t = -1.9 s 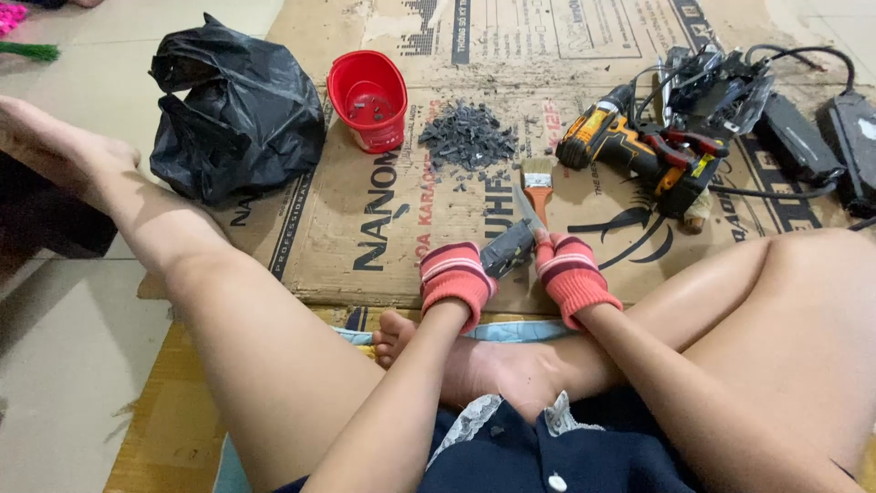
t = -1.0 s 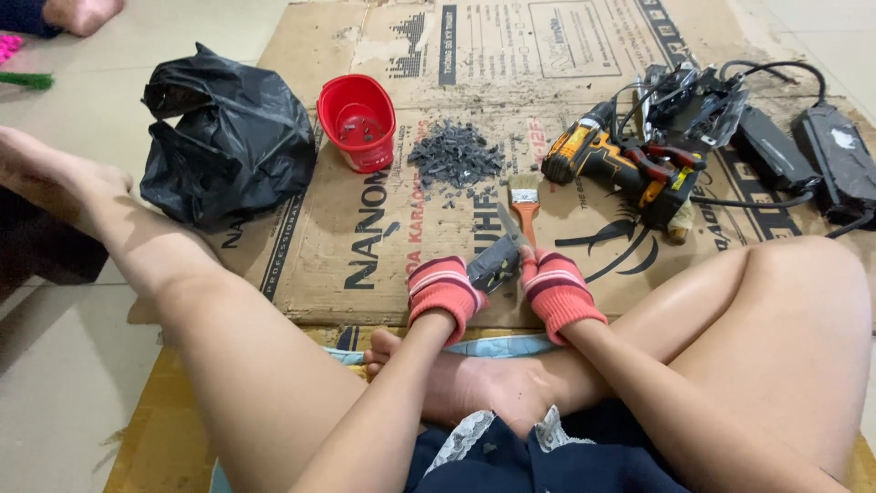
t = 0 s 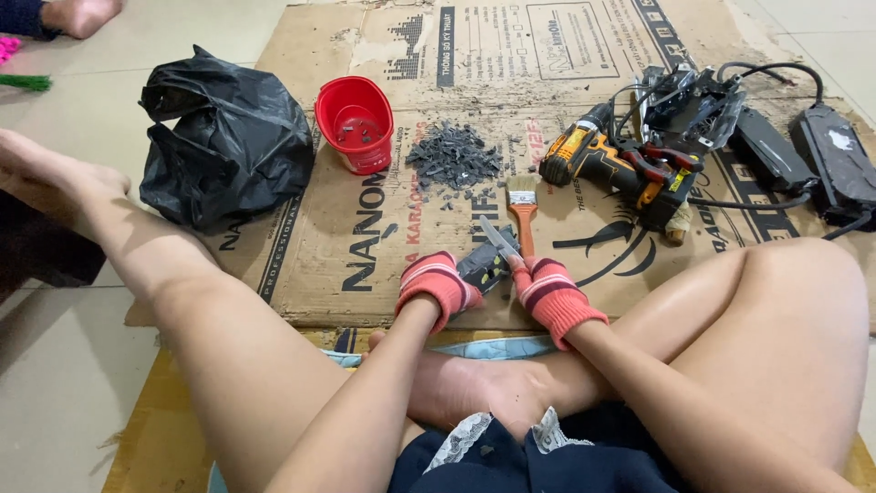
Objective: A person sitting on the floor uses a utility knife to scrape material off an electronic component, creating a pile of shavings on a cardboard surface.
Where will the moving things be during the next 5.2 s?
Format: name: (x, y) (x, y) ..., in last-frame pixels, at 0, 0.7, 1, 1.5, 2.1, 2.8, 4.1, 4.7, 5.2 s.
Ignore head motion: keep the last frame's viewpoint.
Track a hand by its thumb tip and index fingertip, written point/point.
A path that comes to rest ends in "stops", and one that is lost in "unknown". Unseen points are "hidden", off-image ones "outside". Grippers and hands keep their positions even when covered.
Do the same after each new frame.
yellow-handled knife: (516, 259) (514, 260) (511, 259) (510, 251) (511, 261) (549, 227) (544, 232) (542, 233) (548, 239)
left hand: (476, 304)/(450, 290) (478, 302)/(449, 274) (478, 299)/(455, 272) (487, 313)/(462, 285) (485, 303)/(456, 266) (452, 278)/(414, 231) (517, 350)/(532, 348) (520, 330)/(529, 323) (503, 262)/(499, 255)
right hand: (508, 262)/(516, 277) (508, 262)/(517, 282) (506, 263)/(515, 280) (510, 258)/(509, 271) (506, 265)/(508, 273) (545, 240)/(545, 241) (538, 236)/(537, 243) (533, 240)/(533, 242) (539, 244)/(539, 250)

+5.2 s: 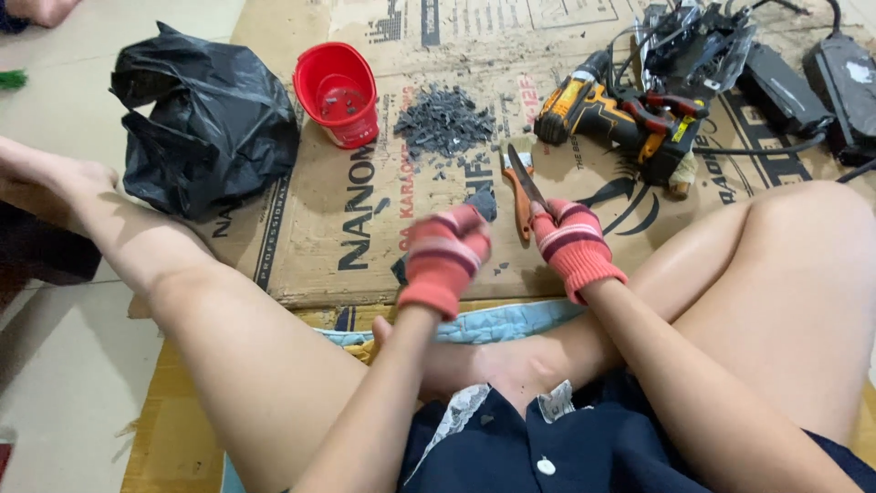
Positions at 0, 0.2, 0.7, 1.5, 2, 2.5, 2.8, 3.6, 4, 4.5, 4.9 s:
yellow-handled knife: (542, 204) (537, 205) (506, 198) (523, 216) (534, 246) (548, 254) (561, 202) (546, 183) (509, 218) (502, 223) (496, 222)
gray-coated electronic component: (463, 223) (463, 223) (435, 238) (384, 242) (361, 253) (378, 255) (384, 257) (439, 264) (443, 259) stops
left hand: (496, 232)/(492, 225) (451, 197)/(428, 176) (441, 264)/(419, 252) (421, 255)/(389, 256) (409, 254)/(377, 262) (416, 260)/(380, 262) (423, 264)/(387, 264) (443, 288)/(427, 266) (449, 280)/(429, 266) stops
right hand: (532, 210)/(534, 215) (531, 212)/(534, 213) (506, 196)/(508, 218) (527, 230)/(527, 234) (547, 251)/(548, 250) (557, 258)/(563, 261) (526, 224)/(534, 220) (527, 188)/(541, 180) (509, 220)/(515, 231) (500, 224)/(506, 239) (499, 227)/(508, 241)

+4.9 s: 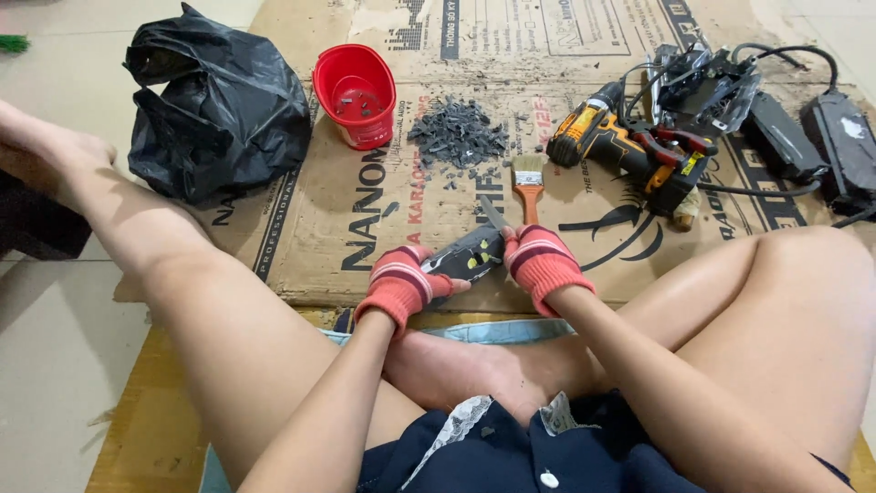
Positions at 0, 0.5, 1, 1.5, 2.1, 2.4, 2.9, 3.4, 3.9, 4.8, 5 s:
yellow-handled knife: (509, 234) (505, 239) (504, 236) (518, 206) (535, 187) stops
black plastic casing shell: hidden hidden hidden (689, 104) (689, 104) (689, 104) (643, 71) (599, 104) (579, 94) stops
metal casing tray with residue: (731, 101) (731, 101) (731, 101) (731, 101) (731, 101) (729, 106) (728, 107) (789, 135) (779, 138) (779, 98) (774, 110)
gray metal casing tray: hidden hidden hidden hidden (742, 30) (742, 30) (742, 30) (742, 30) (759, 48) (833, 66) (828, 79)
left hand: (461, 285)/(436, 267) (462, 285)/(437, 269) (463, 282)/(438, 265) (462, 288)/(426, 232) (586, 146)/(562, 126) (668, 114)/(630, 114) (618, 92)/(609, 91) (592, 143)/(578, 144) (623, 112)/(626, 130) (708, 154)/(688, 132) (698, 167)/(691, 141)
right hand: (513, 239)/(518, 254) (502, 237)/(508, 253) (487, 237)/(509, 243) (499, 214)/(519, 208) (713, 125)/(704, 129) (726, 132)/(719, 158) (736, 154)/(724, 149) (803, 187)/(783, 192) (783, 186)/(772, 200) (802, 151)/(778, 157) (795, 159)/(787, 164)

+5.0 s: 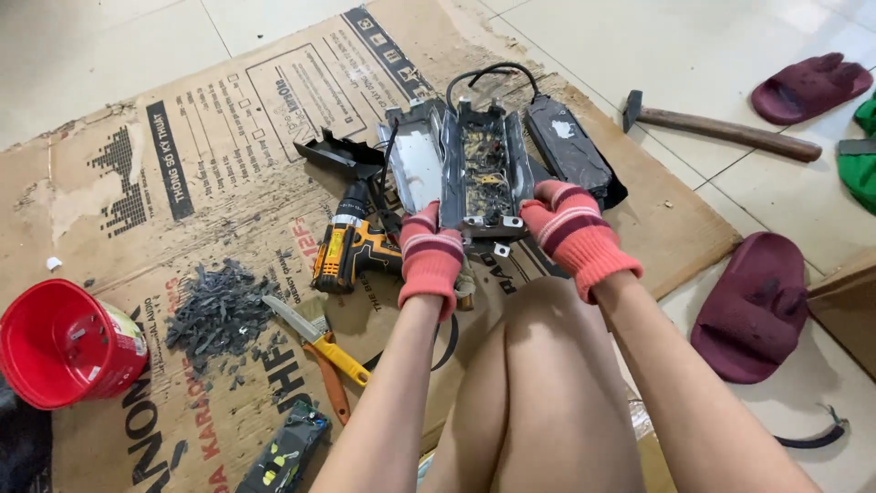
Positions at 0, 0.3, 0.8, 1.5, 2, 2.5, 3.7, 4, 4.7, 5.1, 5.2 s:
yellow-handled knife: (318, 340) (318, 340) (318, 340) (318, 340) (318, 340) (318, 340) (318, 340) (318, 340) (327, 328) (347, 370) (357, 372)
black plastic casing shell: (339, 156) (339, 156) (339, 156) (388, 150) (387, 171) (398, 184) stops
metal casing tray with residue: (486, 164) (491, 168) (502, 151) (506, 177) (608, 191) outside hidden hidden hidden hidden hidden
gray metal casing tray: (479, 194) (489, 201) (500, 170) (511, 167) (632, 195) outside hidden hidden hidden hidden hidden
left hand: (456, 233)/(443, 198) (457, 232)/(447, 208) (398, 184)/(402, 190) (376, 182)/(366, 192) (461, 190)/(432, 191) (515, 221)/(502, 224) (217, 477)/(193, 491) (259, 480)/(210, 489) (286, 487)/(235, 481) outside/(233, 467) outside/(241, 464)
right hand: (523, 208)/(524, 205) (517, 201)/(519, 216) (526, 208)/(544, 174) (530, 215)/(538, 191) (630, 236)/(631, 205) (585, 207)/(577, 210) (379, 393)/(376, 374) (354, 411)/(357, 386) (327, 369)/(337, 338) (344, 382)/(352, 359) (350, 389)/(358, 366)

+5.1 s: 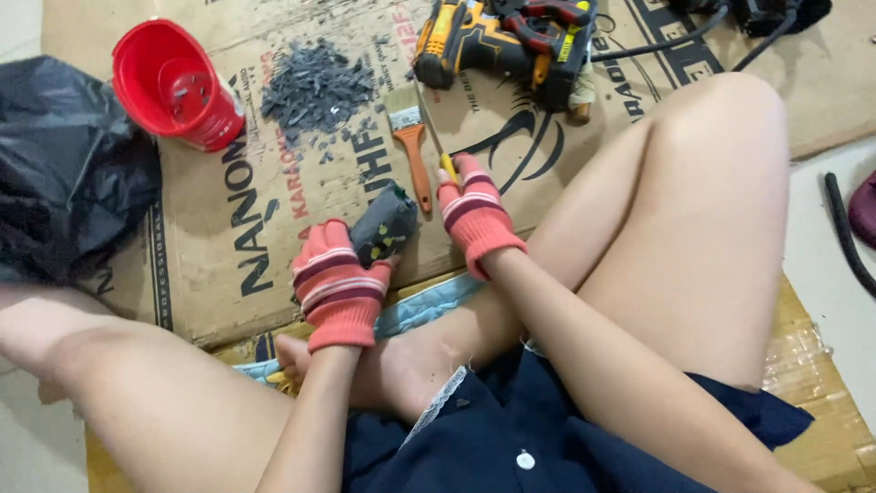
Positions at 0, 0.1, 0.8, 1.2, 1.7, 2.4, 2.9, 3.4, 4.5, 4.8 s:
yellow-handled knife: (445, 160) (453, 166) (459, 140) (468, 139) (437, 176) (425, 179) (426, 189) (434, 188) (435, 175) (419, 191)
gray-coated electronic component: (372, 236) (377, 235) (392, 222) (401, 229) (383, 222) (388, 239) stops
left hand: (386, 264)/(338, 227) (387, 263)/(344, 227) (386, 256)/(361, 240) (397, 257)/(372, 240) (387, 254)/(361, 241) (406, 267)/(366, 251) stops
right hand: (442, 167)/(448, 156) (446, 178)/(452, 166) (442, 143)/(453, 137) (472, 134)/(458, 149) (429, 177)/(446, 178) (423, 181)/(441, 189) (433, 197)/(446, 203) (441, 193)/(454, 195) (436, 186)/(450, 189) (421, 204)/(433, 207)

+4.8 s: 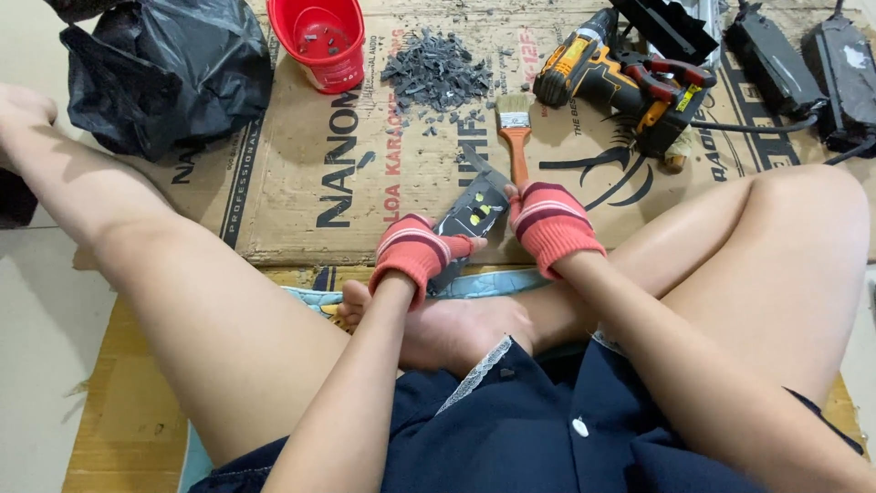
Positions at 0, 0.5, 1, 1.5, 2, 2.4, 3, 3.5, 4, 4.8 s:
yellow-handled knife: (511, 190) (508, 198) (510, 209) (511, 181) (510, 185) (510, 192) (506, 200) (505, 199) (501, 205) (526, 157)
right hand: (507, 203)/(511, 212) (510, 210)/(514, 218) (511, 211)/(513, 220) (517, 188)/(527, 199) (512, 182)/(528, 198) (512, 187)/(531, 208) (514, 202)/(525, 233) (506, 203)/(514, 228) (502, 203)/(510, 232) (515, 155)/(514, 175)

